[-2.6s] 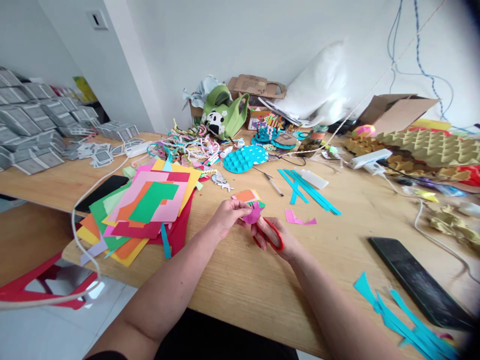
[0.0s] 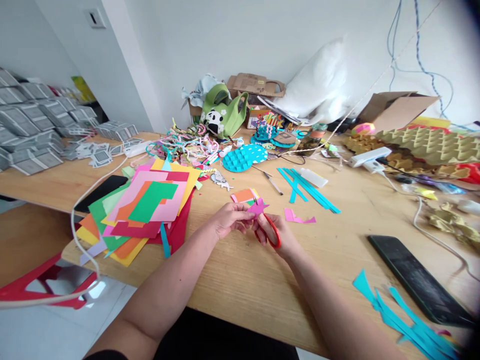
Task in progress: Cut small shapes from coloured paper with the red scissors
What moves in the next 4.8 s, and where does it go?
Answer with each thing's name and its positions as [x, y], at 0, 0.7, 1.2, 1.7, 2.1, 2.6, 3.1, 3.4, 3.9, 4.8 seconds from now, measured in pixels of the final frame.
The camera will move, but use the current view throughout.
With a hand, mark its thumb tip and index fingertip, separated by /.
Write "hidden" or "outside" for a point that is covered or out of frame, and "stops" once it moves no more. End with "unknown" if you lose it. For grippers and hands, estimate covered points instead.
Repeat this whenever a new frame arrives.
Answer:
red-handled scissors: [267, 222] [263, 220] [262, 220] [260, 220] stops
small magenta paper piece: [257, 208] [251, 206] [247, 204] [243, 203] [238, 197] [240, 200] [242, 203] stops
left hand: [258, 215]/[255, 217] [248, 207]/[245, 204] [244, 203]/[240, 200] [247, 205]/[241, 196] [240, 200]/[235, 197] [244, 204]/[240, 200] [246, 207]/[242, 202] stops

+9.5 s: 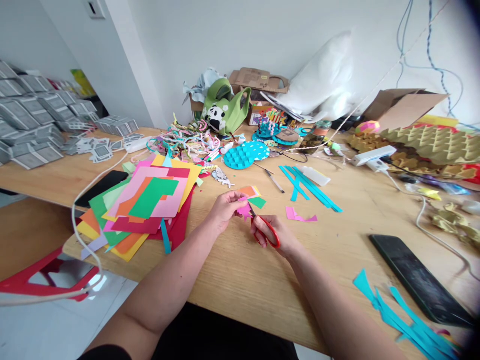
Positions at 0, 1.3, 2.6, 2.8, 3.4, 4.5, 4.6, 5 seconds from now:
small magenta paper piece: [245, 209] [254, 207] stops
left hand: [250, 203]/[247, 199] [255, 205]/[251, 205] [254, 206]/[250, 207] stops
right hand: [252, 217]/[253, 236] [265, 209]/[251, 232] [262, 212]/[254, 233] [260, 213]/[254, 233] [258, 211]/[255, 233] stops

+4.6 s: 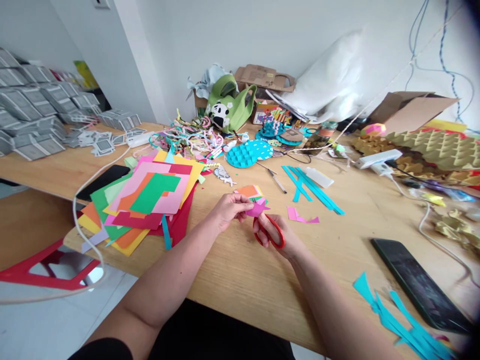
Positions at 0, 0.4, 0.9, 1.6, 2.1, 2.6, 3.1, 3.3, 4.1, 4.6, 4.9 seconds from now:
small magenta paper piece: [257, 209] [257, 209] [257, 210] [257, 207] [250, 206] [248, 204] [249, 205] [248, 204] [248, 205] [246, 204] [245, 202]
left hand: [256, 206]/[251, 207] [257, 207]/[251, 209] [257, 207]/[252, 208] [260, 211]/[255, 211] [254, 205]/[251, 204] [252, 205]/[250, 205] [253, 206]/[252, 206] [253, 204]/[251, 205] [251, 205]/[251, 207] [250, 204]/[249, 204] [248, 199]/[246, 200]

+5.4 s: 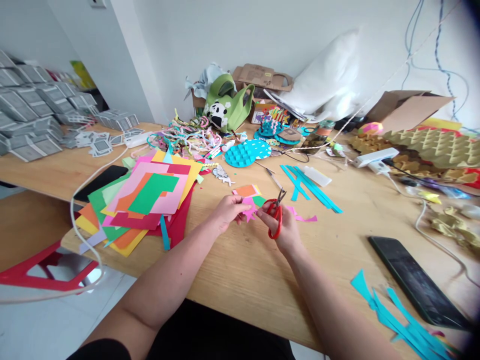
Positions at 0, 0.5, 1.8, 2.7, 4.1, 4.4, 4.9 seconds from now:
red-handled scissors: [276, 209] [274, 210] [263, 223] stops
right hand: [256, 210]/[263, 211] [259, 215]/[264, 209] [248, 215]/[254, 233] stops

